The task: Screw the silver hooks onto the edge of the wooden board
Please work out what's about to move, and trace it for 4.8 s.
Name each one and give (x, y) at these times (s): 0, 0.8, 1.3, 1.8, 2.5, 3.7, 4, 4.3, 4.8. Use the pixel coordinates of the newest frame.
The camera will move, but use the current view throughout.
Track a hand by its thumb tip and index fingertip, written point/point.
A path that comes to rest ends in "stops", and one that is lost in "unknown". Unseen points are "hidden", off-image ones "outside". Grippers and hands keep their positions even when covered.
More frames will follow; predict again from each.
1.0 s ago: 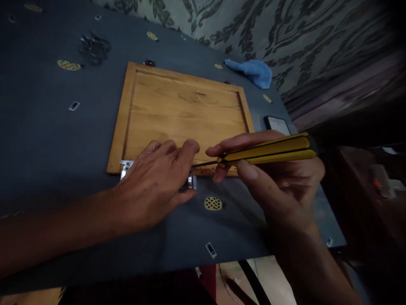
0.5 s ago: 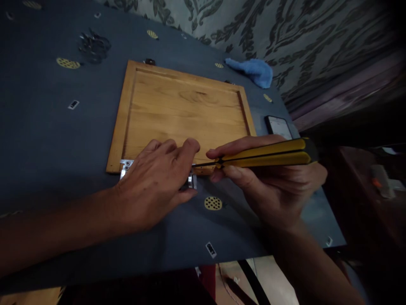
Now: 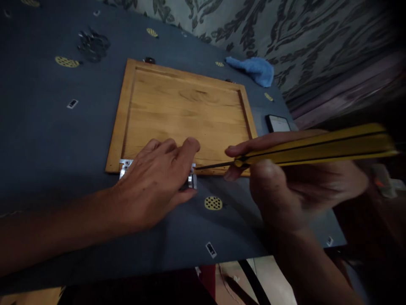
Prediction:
yellow and black screwdriver: (298, 150) (268, 168) (266, 159) (266, 157) (266, 156) (276, 154) (270, 156) (267, 162) (266, 158)
right hand: (245, 159)/(238, 162) (220, 175)/(220, 163) (221, 169)/(219, 165) unknown

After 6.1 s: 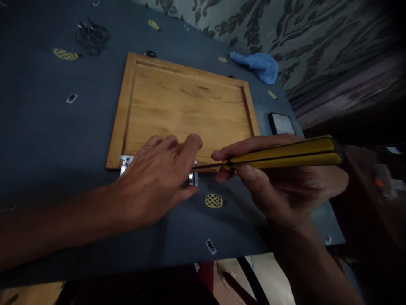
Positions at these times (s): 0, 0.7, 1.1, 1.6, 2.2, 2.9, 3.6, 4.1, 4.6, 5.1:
yellow and black screwdriver: (273, 156) (274, 148) (269, 152) (296, 138) (268, 145) (267, 148) (283, 137) (246, 121) (222, 124) (207, 117)
right hand: (228, 166)/(227, 171) (235, 158)/(234, 149) (227, 163)/(224, 168) (259, 144)/(256, 135) (239, 150)/(236, 143) (229, 159)/(225, 156) (254, 141)/(252, 131) (258, 113)/(240, 112) (223, 120)/(229, 120) (225, 121)/(232, 110)

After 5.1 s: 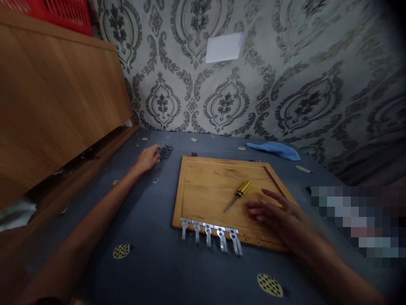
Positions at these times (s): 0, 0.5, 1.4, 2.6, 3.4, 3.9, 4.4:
silver hook: hidden hidden (159, 166) (260, 244) (253, 241) (251, 242) (250, 244)
left hand: (164, 156)/(162, 150) (163, 158)/(162, 152) (166, 166)/(164, 162) (244, 244)/(249, 218) (249, 263)/(255, 224) (252, 261)/(255, 225) (247, 256)/(252, 229)
right hand: (252, 200)/(260, 190) (253, 200)/(252, 194) unknown

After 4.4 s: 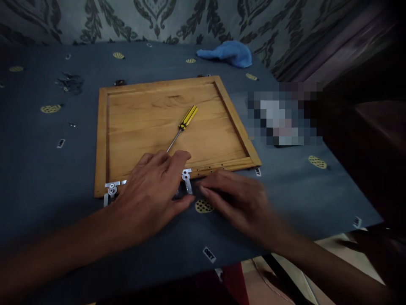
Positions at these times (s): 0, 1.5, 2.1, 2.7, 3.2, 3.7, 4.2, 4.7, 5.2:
left hand: (185, 191)/(189, 164) (183, 191)/(190, 163) (185, 192)/(191, 159) (183, 188)/(192, 162) (185, 189)/(192, 167) (184, 187)/(191, 163) (185, 191)/(188, 171) (194, 194)/(189, 162) (193, 193)/(191, 165)
right hand: (201, 189)/(195, 191) (203, 193)/(190, 186) (204, 192)/(191, 186) (203, 190)/(191, 185) (203, 191)/(191, 185) (206, 194)/(190, 182) (214, 182)/(197, 181) (105, 134)/(102, 139) (72, 133)/(76, 123)

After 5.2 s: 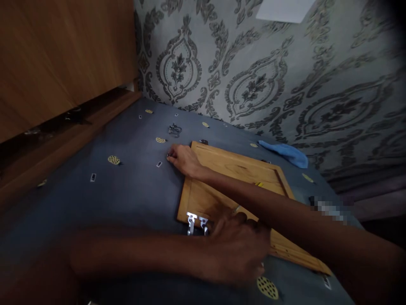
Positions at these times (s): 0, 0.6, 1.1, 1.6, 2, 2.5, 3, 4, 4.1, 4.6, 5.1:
small screw: (168, 157) (230, 175) (271, 228) (275, 230) (270, 231) (271, 236) (262, 243) hidden hidden hidden hidden
left hand: (267, 269)/(264, 238) (262, 265)/(261, 242) (256, 260)/(260, 246) (254, 261)/(261, 246) (255, 262)/(261, 245) (250, 261)/(260, 243) (252, 260)/(262, 244) (250, 260)/(258, 238) stops
right hand: (165, 158)/(168, 151) (228, 170)/(233, 173) (270, 229)/(273, 231) (278, 233)/(276, 231) (274, 232)/(273, 234) (273, 235)/(275, 241) (259, 241)/(261, 245) (267, 241)/(264, 245) (266, 245)/(261, 244) (259, 244)/(255, 244) (269, 239)/(262, 233)

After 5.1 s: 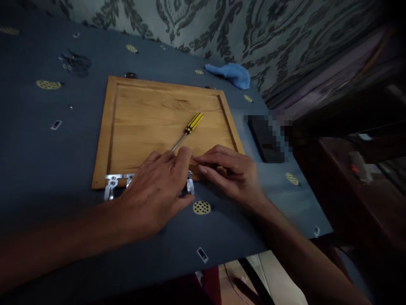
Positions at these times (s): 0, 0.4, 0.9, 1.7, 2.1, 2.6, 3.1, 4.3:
yellow and black screwdriver: (189, 130) (190, 129) (224, 115) (247, 145) (246, 149) (234, 147) (240, 149) (253, 153)
right hand: (197, 168)/(191, 164) (189, 120)/(193, 114) (212, 114)/(217, 106) (227, 152)/(231, 150) (217, 157)/(225, 154) (205, 161)/(206, 154) (216, 161)/(212, 149) (219, 159)/(224, 161)

